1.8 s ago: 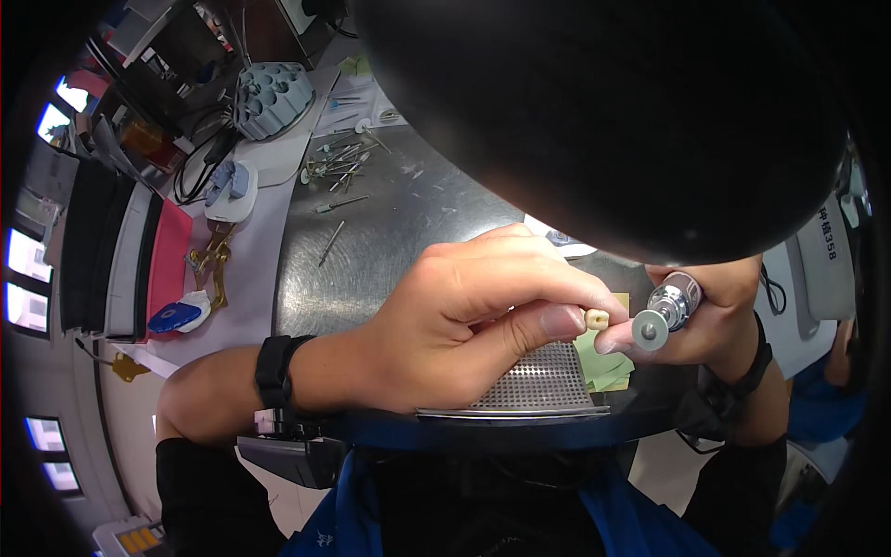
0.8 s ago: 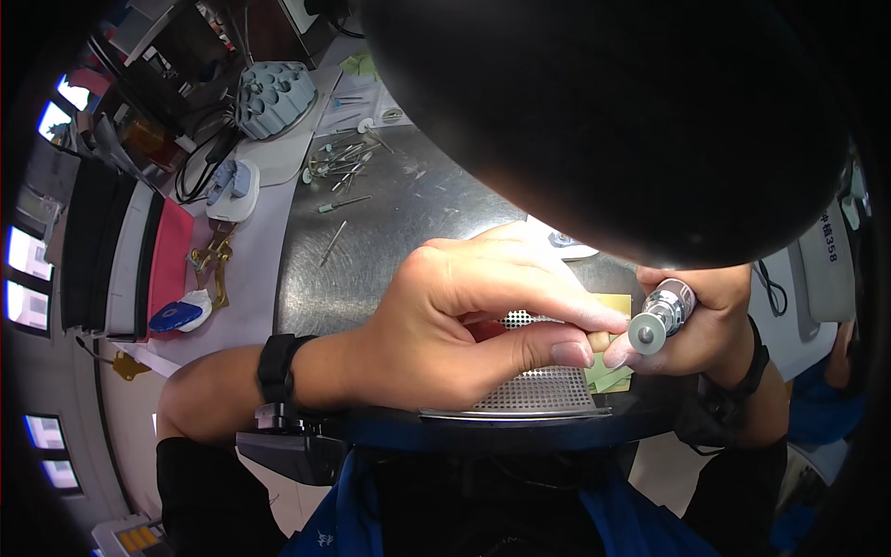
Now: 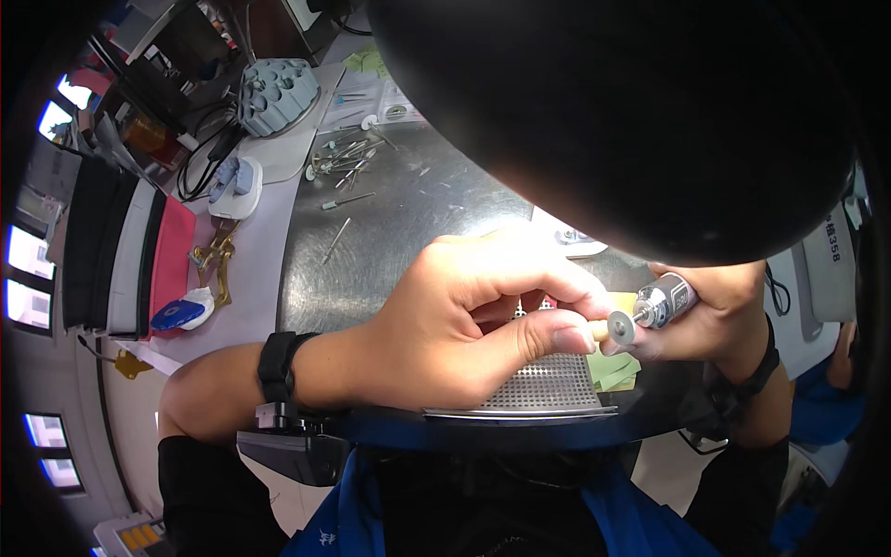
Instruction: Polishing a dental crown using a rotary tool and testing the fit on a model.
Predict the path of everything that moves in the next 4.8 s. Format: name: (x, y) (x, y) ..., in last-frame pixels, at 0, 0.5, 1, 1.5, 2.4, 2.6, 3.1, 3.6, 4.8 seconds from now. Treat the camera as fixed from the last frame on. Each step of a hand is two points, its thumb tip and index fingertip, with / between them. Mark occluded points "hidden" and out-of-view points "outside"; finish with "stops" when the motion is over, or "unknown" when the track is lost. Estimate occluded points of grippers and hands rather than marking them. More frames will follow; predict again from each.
left hand: (584, 345)/(594, 319) (581, 337)/(597, 315) (582, 340)/(593, 316) (579, 343)/(595, 320) (567, 331)/(584, 318) (582, 344)/(595, 320) (577, 328)/(600, 314) stops
right hand: (591, 327)/(640, 281) (595, 326)/(658, 289) (591, 330)/(651, 283) (595, 325)/(657, 281) (594, 325)/(653, 283) (589, 323)/(646, 277) (588, 334)/(644, 271) (591, 335)/(661, 291) (592, 328)/(677, 291)

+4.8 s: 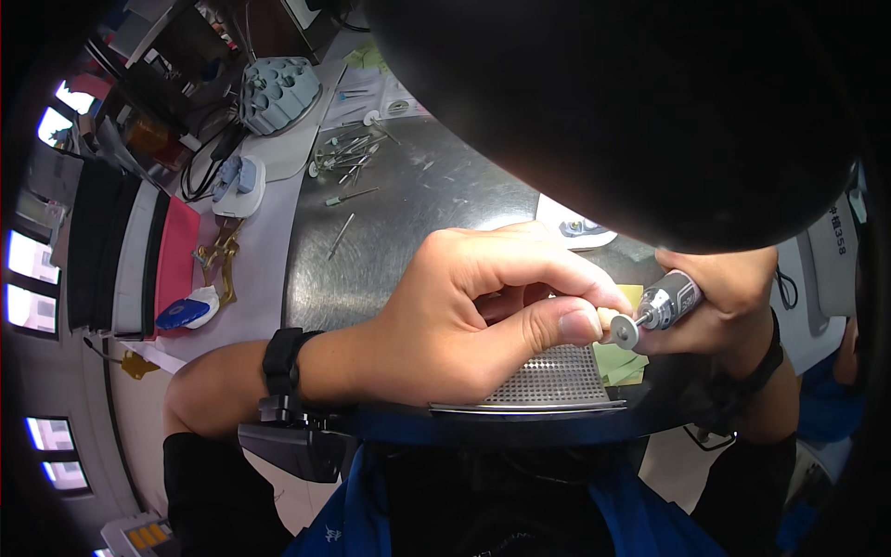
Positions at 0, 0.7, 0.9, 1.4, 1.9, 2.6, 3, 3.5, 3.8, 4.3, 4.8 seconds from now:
small ivory dental crown: (607, 317) (606, 325) (607, 327) (609, 309) (615, 334) (606, 329) (608, 331) (606, 337) (605, 340) (604, 343) (603, 321)
rotary handpiece with polishing disc: (668, 301) (662, 309) (663, 309) (684, 292) (683, 303) (665, 309) (671, 303) (666, 308) (660, 315) (661, 313) (676, 285)
left hand: (585, 325)/(601, 310) (576, 324)/(595, 314) (574, 324)/(588, 312) (582, 312)/(617, 288) (576, 338)/(606, 308) (587, 338)/(605, 320) (590, 339)/(608, 320) (585, 342)/(604, 323) (586, 342)/(594, 332) (579, 348)/(595, 333) (585, 332)/(600, 308)
right hand: (600, 321)/(686, 283) (602, 326)/(676, 279) (603, 323)/(671, 279) (625, 316)/(663, 277) (611, 329)/(656, 287) (603, 330)/(647, 263) (604, 326)/(693, 297) (603, 333)/(685, 295) (600, 343)/(684, 298) (603, 339)/(683, 300) (609, 319)/(666, 289)

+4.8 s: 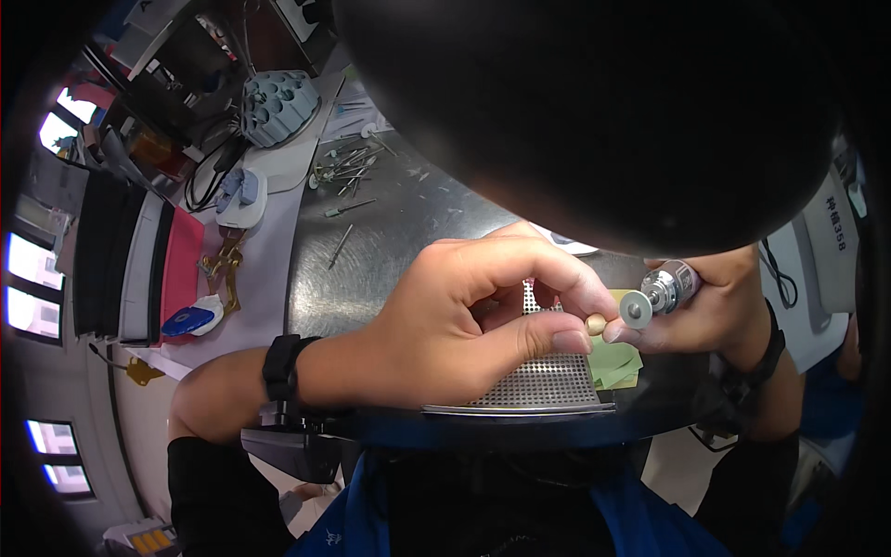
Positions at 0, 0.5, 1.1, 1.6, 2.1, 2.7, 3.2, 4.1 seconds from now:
small ivory dental crown: (594, 324) (593, 336) (598, 337) (596, 343) (591, 345) (593, 342) (589, 344) (596, 313)
rotary handpiece with polishing disc: (668, 287) (652, 307) (659, 304) (660, 306) (653, 313) (649, 320) (653, 310) (672, 292)
left hand: (576, 336)/(591, 311) (574, 350)/(590, 320) (578, 351)/(598, 321) (574, 357)/(588, 330) (577, 368)/(589, 337) (577, 355)/(596, 328) (577, 355)/(588, 335) (569, 331)/(582, 299)
right hand: (602, 323)/(659, 291) (599, 334)/(669, 306) (596, 329)/(658, 296) (599, 337)/(672, 301) (596, 348)/(662, 310) (598, 350)/(660, 304) (610, 333)/(663, 302) (614, 315)/(659, 288)

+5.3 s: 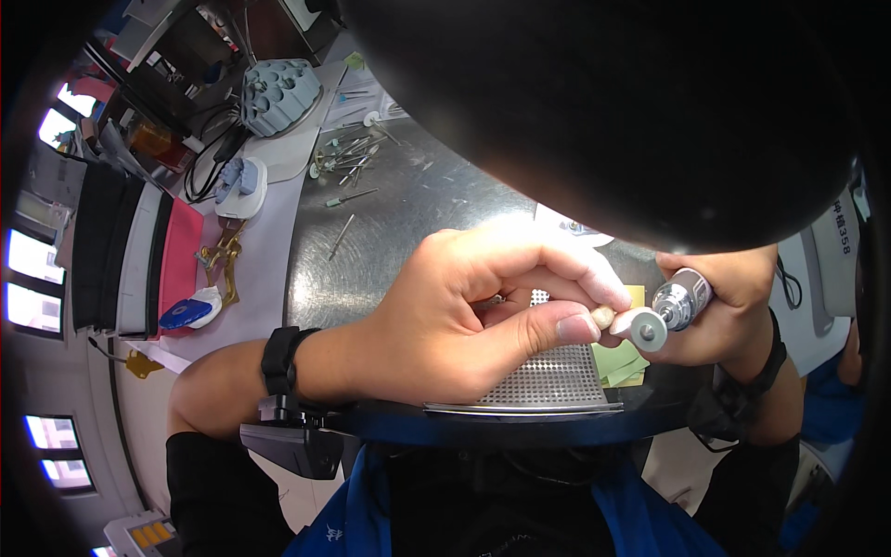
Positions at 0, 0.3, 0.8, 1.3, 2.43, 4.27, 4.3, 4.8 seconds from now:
small ivory dental crown: (601, 317) (601, 333) (602, 343) (597, 350) (601, 313) (599, 348) stops
rotary handpiece with polishing disc: (679, 299) (670, 305) (668, 309) (660, 313) (678, 288) (660, 321) (659, 323) (667, 313)
left hand: (584, 325)/(601, 289) (579, 339)/(604, 318) (583, 349)/(594, 328) (583, 359)/(595, 328) (562, 330)/(596, 300) (585, 375)/(600, 339) (583, 375)/(598, 340) (567, 353)/(580, 334)
right hand: (619, 316)/(676, 282) (611, 319)/(683, 281) (607, 331)/(685, 292) (600, 330)/(672, 293) (610, 310)/(643, 265) (598, 346)/(685, 303) (597, 348)/(682, 305) (601, 341)/(691, 296)

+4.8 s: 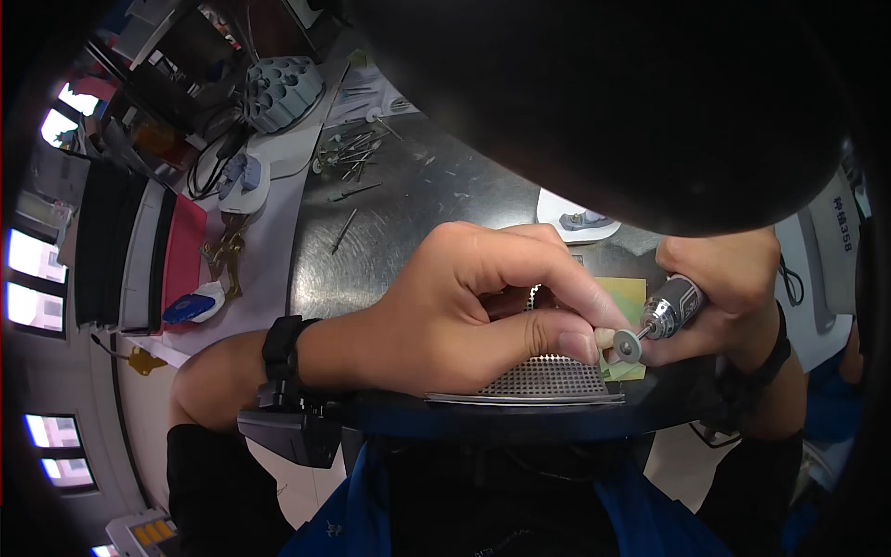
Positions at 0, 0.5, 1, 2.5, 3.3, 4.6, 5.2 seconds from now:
small ivory dental crown: (604, 337) (607, 335) (605, 333) (602, 347) (584, 279) hidden hidden
rotary handpiece with polishing disc: (671, 306) (674, 303) (674, 305) (662, 321) (671, 236) hidden hidden
left hand: (571, 346)/(584, 326) (574, 347)/(583, 329) (588, 362)/(600, 328) (580, 366)/(593, 335) (564, 299)/(570, 269) (560, 221)/(562, 199) (563, 264)/(535, 193)
right hand: (605, 334)/(695, 290) (608, 331)/(698, 286) (602, 336)/(692, 293) (599, 344)/(691, 293) (612, 254)/(676, 221) (627, 182)/(624, 156) (616, 205)/(603, 188)

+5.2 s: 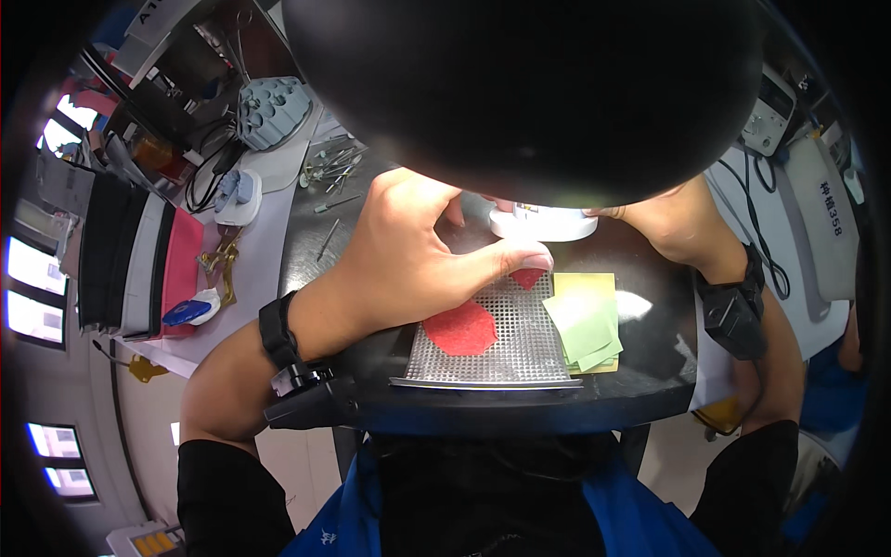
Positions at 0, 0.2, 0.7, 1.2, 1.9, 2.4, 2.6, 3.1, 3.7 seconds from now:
blue dental model on white base: (544, 219) (543, 220) (547, 214) (531, 216) (526, 218) (520, 214) stops
small red articulating paper strip: (526, 274) (526, 274) (526, 274) (526, 274) (526, 274) (526, 274) (519, 267) (524, 218) (520, 208)
left hand: (535, 268)/(506, 201) (534, 264)/(507, 202) (513, 253)/(515, 181) (501, 216)/(510, 196) (494, 201)/(498, 196) (490, 189)/(499, 175) (483, 188)/(490, 179) (489, 198)/(488, 188) (501, 204)/(512, 206)
right hand: (586, 208)/(572, 192) (587, 204)/(573, 190) (585, 202)/(572, 193) (570, 215)/(560, 197) (565, 214)/(558, 200) (572, 210)/(562, 190) (560, 271)/(549, 257) (586, 258)/(560, 230) (588, 241)/(572, 209)

